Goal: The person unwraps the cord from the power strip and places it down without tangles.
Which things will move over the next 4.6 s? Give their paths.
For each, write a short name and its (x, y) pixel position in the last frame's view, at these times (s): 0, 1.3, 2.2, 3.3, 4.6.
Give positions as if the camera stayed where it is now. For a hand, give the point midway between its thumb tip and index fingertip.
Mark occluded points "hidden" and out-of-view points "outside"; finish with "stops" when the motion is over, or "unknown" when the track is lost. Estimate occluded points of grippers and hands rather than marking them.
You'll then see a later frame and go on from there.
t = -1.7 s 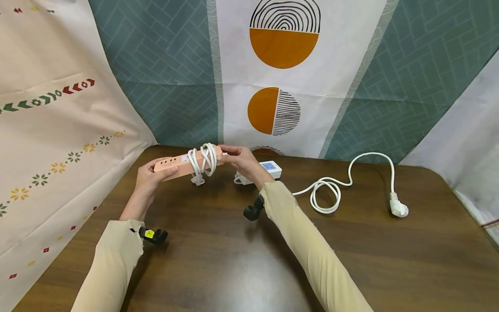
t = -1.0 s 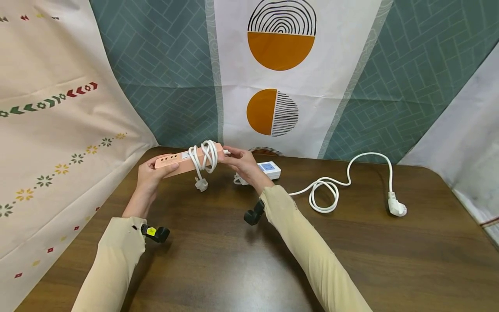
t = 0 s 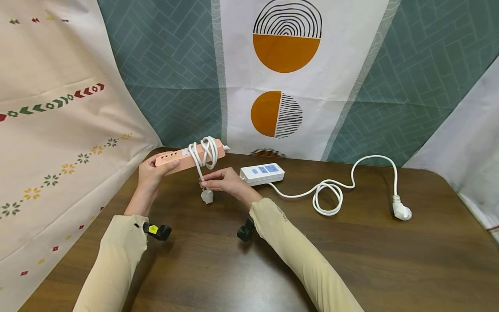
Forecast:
pink power strip with white cord: (189, 157) (188, 169) (183, 170) (186, 169) (189, 171)
right hand: (200, 182) (210, 161) (226, 165) (254, 159) (292, 135)

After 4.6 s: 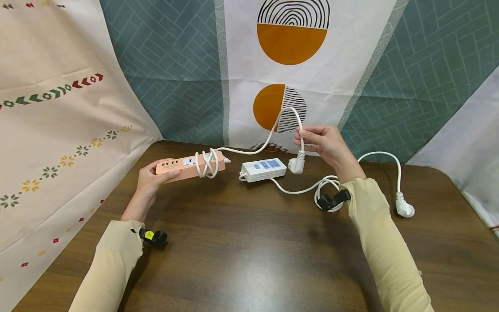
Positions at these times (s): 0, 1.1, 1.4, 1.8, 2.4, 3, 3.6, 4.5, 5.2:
right hand: (296, 131) (331, 153) (342, 159) (354, 162) (367, 176) (368, 178) (364, 168) (331, 159) (292, 157)

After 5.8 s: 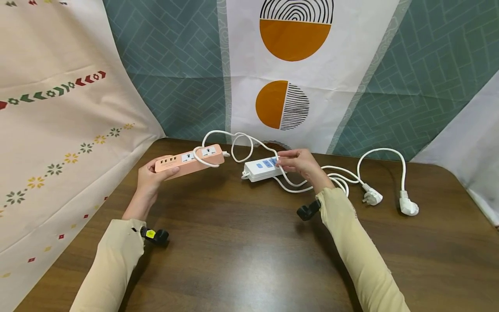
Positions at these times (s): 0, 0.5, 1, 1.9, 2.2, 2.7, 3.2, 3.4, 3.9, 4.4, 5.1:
right hand: (276, 158) (278, 161) (290, 161) (320, 155) (330, 155) (345, 157) (349, 161) (350, 161) (344, 148) (302, 149) (244, 158)

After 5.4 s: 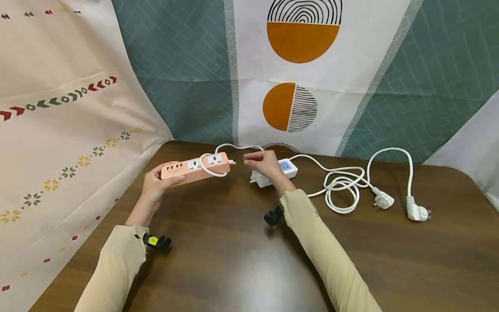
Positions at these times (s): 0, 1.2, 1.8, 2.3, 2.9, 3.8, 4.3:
pink power strip with white cord: (195, 168) (185, 169) (183, 171) (182, 172) (181, 169) (187, 166) (189, 169)
left hand: (176, 170) (166, 170) (163, 173) (161, 174) (161, 172) (169, 169) (171, 170)
right hand: (242, 159) (216, 154) (211, 163) (213, 158) (215, 165) (224, 170) (232, 156)

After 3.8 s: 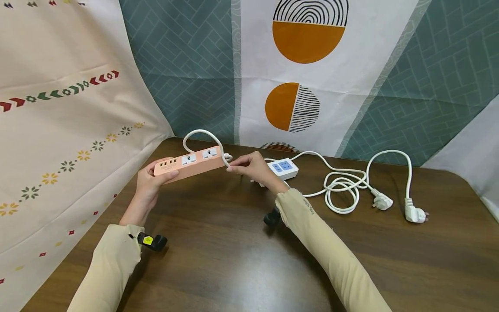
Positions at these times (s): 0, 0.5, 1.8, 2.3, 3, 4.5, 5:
pink power strip with white cord: (189, 163) (192, 166) (197, 165) (201, 168) (207, 169) (205, 175) (207, 176)
left hand: (171, 166) (173, 167) (178, 167) (183, 170) (189, 169) (187, 177) (189, 181)
right hand: (226, 168) (234, 154) (270, 148) (277, 149) (277, 148) (289, 155) (296, 158)

